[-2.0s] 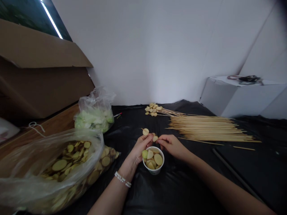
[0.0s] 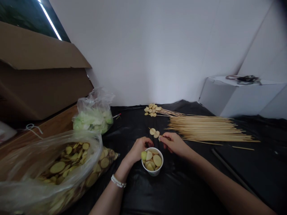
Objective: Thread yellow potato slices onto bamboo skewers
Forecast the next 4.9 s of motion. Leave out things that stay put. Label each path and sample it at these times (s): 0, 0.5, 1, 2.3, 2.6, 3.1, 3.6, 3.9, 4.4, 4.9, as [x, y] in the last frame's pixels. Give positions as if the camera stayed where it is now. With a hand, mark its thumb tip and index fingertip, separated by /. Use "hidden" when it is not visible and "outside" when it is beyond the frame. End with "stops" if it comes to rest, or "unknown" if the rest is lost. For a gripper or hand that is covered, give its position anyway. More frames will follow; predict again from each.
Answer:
bamboo skewer with potato slices: [158, 136] [159, 136] [157, 137] [155, 141] [155, 141] [155, 141] [155, 141] stops
left hand: [154, 149]/[153, 147] [152, 157]/[152, 155] [151, 158]/[150, 155] [142, 131]/[143, 131] [142, 132]/[142, 131] [141, 131]/[142, 131] [142, 131]/[142, 131] [142, 132]/[143, 132] [144, 133]/[144, 134] [144, 134]/[145, 136]
right hand: [160, 138]/[162, 144] [159, 139]/[162, 144] [160, 142]/[158, 142] [158, 143]/[157, 147] [158, 143]/[158, 147] [159, 143]/[158, 147] [158, 144]/[158, 148] [159, 144]/[159, 148] [159, 145]/[161, 152] [159, 145]/[161, 152]

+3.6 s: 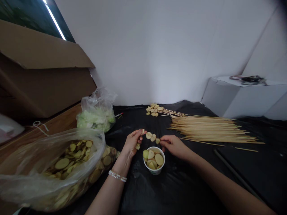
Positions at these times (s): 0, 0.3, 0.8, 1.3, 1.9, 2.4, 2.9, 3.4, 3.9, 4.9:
bamboo skewer with potato slices: [157, 140] [157, 140] [157, 142] [157, 142] [156, 142] [156, 138] [149, 133] [159, 114] stops
small potato slice: [143, 131] [144, 132] [145, 134] [145, 135] [145, 135] [145, 130] [133, 129] [146, 113] [147, 113] [149, 114]
handful of potato slices: [138, 146] [138, 146] [138, 147] [137, 149] [137, 148] [139, 147] [137, 146] hidden hidden [138, 140]
left hand: [144, 130]/[144, 130] [144, 131]/[144, 131] [146, 133]/[146, 133] [146, 134]/[146, 135] [147, 134]/[147, 134] [147, 132]/[147, 131] [144, 130]/[142, 130] [156, 138]/[155, 138] [154, 137]/[154, 137] [139, 139]/[140, 127]
right hand: [160, 143]/[159, 147] [161, 143]/[160, 148] [160, 144]/[162, 151] [160, 144]/[162, 152] [160, 144]/[161, 151] [160, 141]/[160, 148] [165, 140]/[165, 141] [178, 121]/[178, 122] [168, 112]/[168, 112] [186, 134]/[184, 135]

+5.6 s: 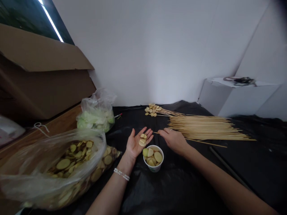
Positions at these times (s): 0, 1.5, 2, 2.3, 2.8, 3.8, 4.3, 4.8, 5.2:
bamboo skewer: [190, 139] [197, 140] [198, 140] [197, 140] [197, 140] [197, 140] [196, 141] [189, 141] [190, 142]
pale yellow potato slice: hidden hidden [146, 147] [146, 149] [152, 147] [150, 145] [149, 130] stops
left hand: [136, 129]/[146, 127] [156, 144]/[168, 130] [148, 147]/[151, 141] [145, 155]/[151, 142] [150, 150]/[153, 139] [149, 146]/[152, 137] [148, 133]/[146, 129] stops
right hand: [163, 136]/[159, 133] [166, 137]/[163, 136] [166, 135]/[164, 135] [166, 135]/[164, 135] [166, 135]/[164, 135] [166, 135]/[165, 135] [167, 130]/[164, 127] [163, 136]/[157, 131] [163, 137]/[158, 132]

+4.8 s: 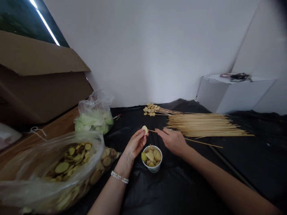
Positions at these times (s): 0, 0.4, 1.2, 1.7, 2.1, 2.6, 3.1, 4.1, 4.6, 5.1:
bamboo skewer: [186, 139] [187, 139] [187, 140] [188, 142] [187, 146] [183, 139] [183, 139] [184, 142] stops
right hand: [161, 135]/[156, 130] [161, 136]/[156, 132] [161, 136]/[156, 132] [161, 138]/[156, 134] [159, 139]/[157, 138] [161, 136]/[161, 138] stops

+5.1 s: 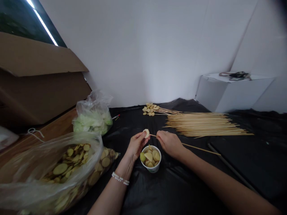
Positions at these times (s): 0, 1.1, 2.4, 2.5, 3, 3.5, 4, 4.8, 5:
bamboo skewer: [184, 144] [181, 146] [174, 143] [174, 142] [172, 143] [167, 142] stops
pale yellow potato slice: [146, 133] [145, 133] [143, 132] [143, 132] [144, 133] [141, 133] [143, 134] [152, 136] [152, 135]
left hand: [147, 132]/[147, 133] [146, 132]/[147, 133] [143, 132]/[145, 132] [143, 132]/[146, 132] [144, 132]/[147, 132] [140, 131]/[140, 131] [144, 132]/[144, 132] [151, 134]/[151, 136] [153, 137]/[152, 137]

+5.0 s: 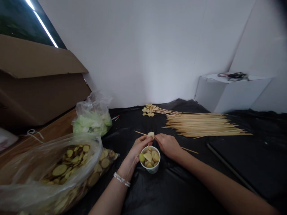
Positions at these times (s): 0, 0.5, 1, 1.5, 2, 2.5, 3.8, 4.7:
bamboo skewer: [166, 142] [166, 143] [166, 143] [167, 142] [171, 138] [171, 137] [170, 139] [174, 137]
pale yellow potato slice: [151, 136] [147, 135] [151, 136] [149, 136] [139, 131] [140, 131] [133, 129] [138, 131]
left hand: [152, 137]/[151, 138] [151, 137]/[149, 138] [152, 136]/[151, 137] [149, 135]/[149, 136] [139, 132]/[140, 131] [139, 132]/[141, 130] [135, 131]/[134, 128] [138, 130]/[139, 128]
right hand: [157, 139]/[157, 141] [155, 140]/[156, 143] [156, 140]/[157, 142] [157, 138]/[158, 141] [159, 134]/[158, 134] [160, 133]/[159, 134] [159, 137]/[158, 138] [161, 133]/[161, 134]

